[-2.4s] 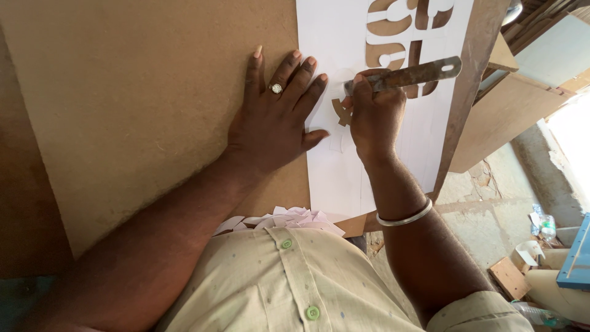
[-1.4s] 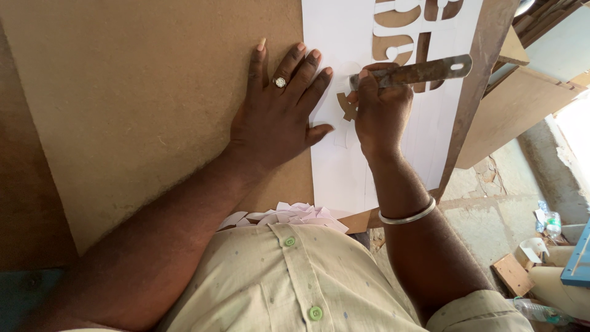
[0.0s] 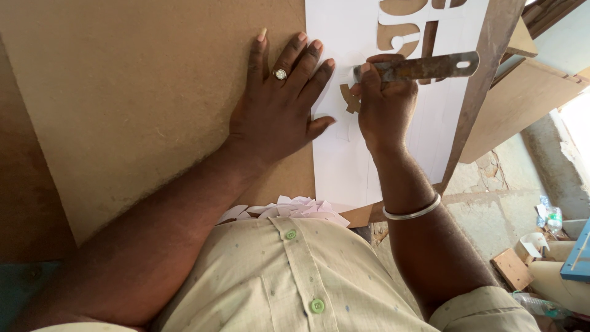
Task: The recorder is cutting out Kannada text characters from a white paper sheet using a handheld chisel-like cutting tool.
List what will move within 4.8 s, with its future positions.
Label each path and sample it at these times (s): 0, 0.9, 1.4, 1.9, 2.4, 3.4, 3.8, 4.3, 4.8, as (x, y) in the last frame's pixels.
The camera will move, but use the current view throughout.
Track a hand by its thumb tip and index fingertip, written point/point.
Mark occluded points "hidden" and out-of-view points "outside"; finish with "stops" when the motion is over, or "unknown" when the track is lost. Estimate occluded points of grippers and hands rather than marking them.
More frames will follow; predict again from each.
flat metal cutting blade: (419, 68) (417, 70) (416, 72) (417, 71) (416, 72) (416, 104) (431, 109) (402, 133) (404, 141)
white paper stencil sheet: (395, 48) (393, 49) (392, 49) (392, 50) (391, 51) (392, 62) stops
left hand: (331, 122)/(328, 61) (332, 122)/(327, 61) (332, 122)/(327, 61) (332, 122)/(327, 61) (331, 122)/(327, 61) (330, 124)/(326, 65) (330, 128)/(325, 70) (330, 135)/(324, 70) (330, 140)/(326, 80)
right hand: (368, 67)/(366, 68) (366, 69)/(365, 68) (367, 69)/(366, 68) (367, 68)/(366, 66) (365, 68)/(365, 67) (369, 91)/(372, 85) (387, 95)/(386, 90) (358, 127)/(357, 124) (362, 137)/(361, 133)

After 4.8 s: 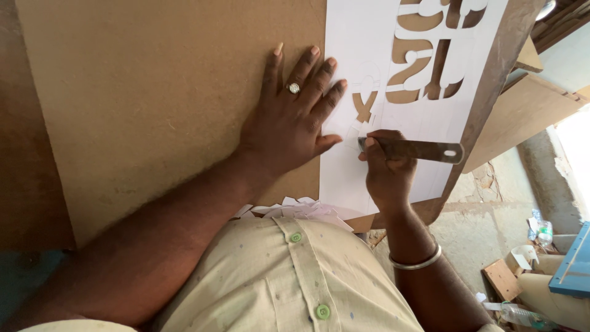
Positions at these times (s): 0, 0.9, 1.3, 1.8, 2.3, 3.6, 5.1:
flat metal cutting blade: (412, 148) (437, 173) (396, 192) (386, 134) (395, 52) (385, 31) (410, 78)
white paper stencil sheet: (407, 71) (404, 64) (414, 71) (417, 79) (419, 75) (417, 72) (418, 56)
left hand: (340, 142)/(341, 81) (346, 157)/(355, 126) (333, 124)/(352, 70) (330, 43)/outside (327, 45)/(332, 0) (325, 46)/(328, 7) (330, 83)/(328, 55)
right hand: (370, 142)/(369, 137) (403, 145)/(399, 137) (388, 157)/(386, 138) (365, 127)/(356, 111) (345, 59)/(342, 58) (339, 50)/(336, 57) (366, 72)/(362, 69)

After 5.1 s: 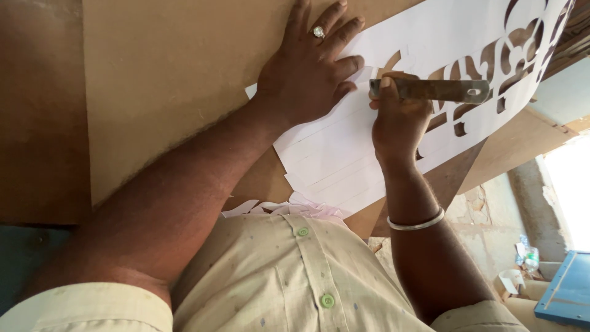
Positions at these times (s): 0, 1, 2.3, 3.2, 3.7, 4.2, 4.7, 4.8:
flat metal cutting blade: (430, 89) (416, 126) (452, 128) (442, 86) (442, 84) (440, 76) (434, 80) (432, 81)
white paper stencil sheet: (441, 70) (441, 81) (445, 84) (456, 70) (455, 67) (456, 90) stops
left hand: (355, 88)/(355, 62) (351, 82)/(353, 67) (352, 117)/(354, 91) (357, 119)/(366, 80) stops
right hand: (389, 81)/(384, 77) (374, 114)/(374, 109) (421, 113)/(416, 112) (400, 80)/(395, 83) (399, 78)/(394, 82) (396, 75)/(392, 86) (391, 84)/(387, 93) (391, 86)/(388, 95)

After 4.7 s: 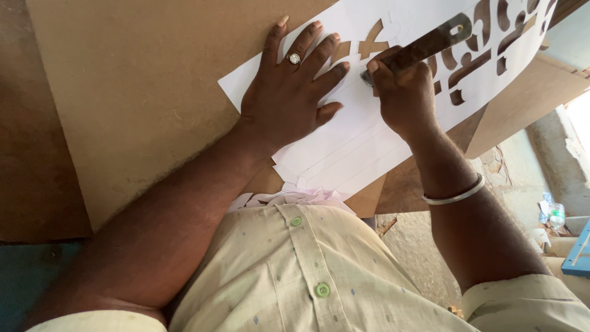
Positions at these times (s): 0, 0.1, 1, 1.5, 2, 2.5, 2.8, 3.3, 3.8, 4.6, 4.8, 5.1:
flat metal cutting blade: (419, 50) (417, 51) (411, 68) (405, 80) (436, 47) (435, 46) (432, 34) (428, 41) (423, 50) (436, 86) (432, 85) (432, 81)
white paper stencil sheet: (441, 59) (441, 59) (446, 61) (436, 51) (435, 31) (434, 27) (451, 48) (450, 50) (450, 54) (434, 53) stops
right hand: (374, 61)/(372, 71) (374, 63)/(373, 73) (373, 87)/(377, 92) (372, 96)/(378, 102) (391, 55)/(385, 61) (387, 51)/(382, 58) (386, 47)/(382, 61) (383, 59)/(383, 68) (382, 71)/(383, 75) (395, 78)/(389, 82) (391, 78)/(385, 85) (391, 77)/(379, 96)

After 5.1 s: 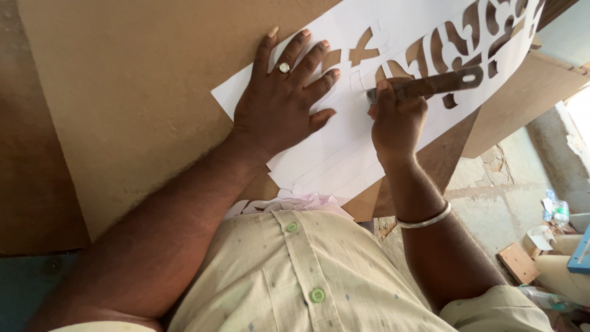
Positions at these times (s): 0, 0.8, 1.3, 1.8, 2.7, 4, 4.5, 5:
flat metal cutting blade: (426, 87) (411, 89) (414, 105) (411, 107) (426, 119) outside hidden hidden
white paper stencil sheet: (424, 61) (427, 53) (442, 48) (450, 44) (450, 44) outside outside outside
left hand: (333, 112)/(332, 72) (333, 112)/(331, 72) (333, 114)/(335, 74) (358, 109)/(375, 69) (344, 132)/(336, 115) (312, 103)/(304, 60) (341, 74)/outside (270, 72)/(279, 66)
right hand: (385, 83)/(375, 102) (372, 99)/(370, 108) (378, 101)/(375, 104) (372, 104)/(368, 104) (390, 107)/(385, 104) outside unknown

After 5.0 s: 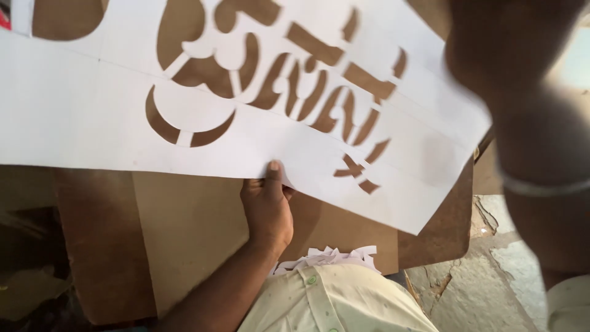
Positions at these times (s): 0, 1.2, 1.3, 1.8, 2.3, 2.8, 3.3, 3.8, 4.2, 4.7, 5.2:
flat metal cutting blade: hidden (421, 122) (414, 121) (409, 118) (409, 116) (407, 113) (403, 114) (401, 114) (400, 114) stops
white paper stencil sheet: (249, 78) (251, 158) (250, 156) (248, 157) stops
left hand: (274, 162)/(281, 156) (347, 166)/(343, 131) (348, 165)/(344, 129) (347, 163)/(342, 128) stops
right hand: (457, 10)/outside (387, 111)/(385, 106) (381, 115)/(379, 114) (376, 115)/(371, 117) (375, 113)/(370, 116) (373, 117)/(370, 117) (370, 120)/(367, 120) (368, 120)/(364, 122) (369, 123)/(365, 119) (368, 124)/(363, 126) (363, 123)/(362, 126)

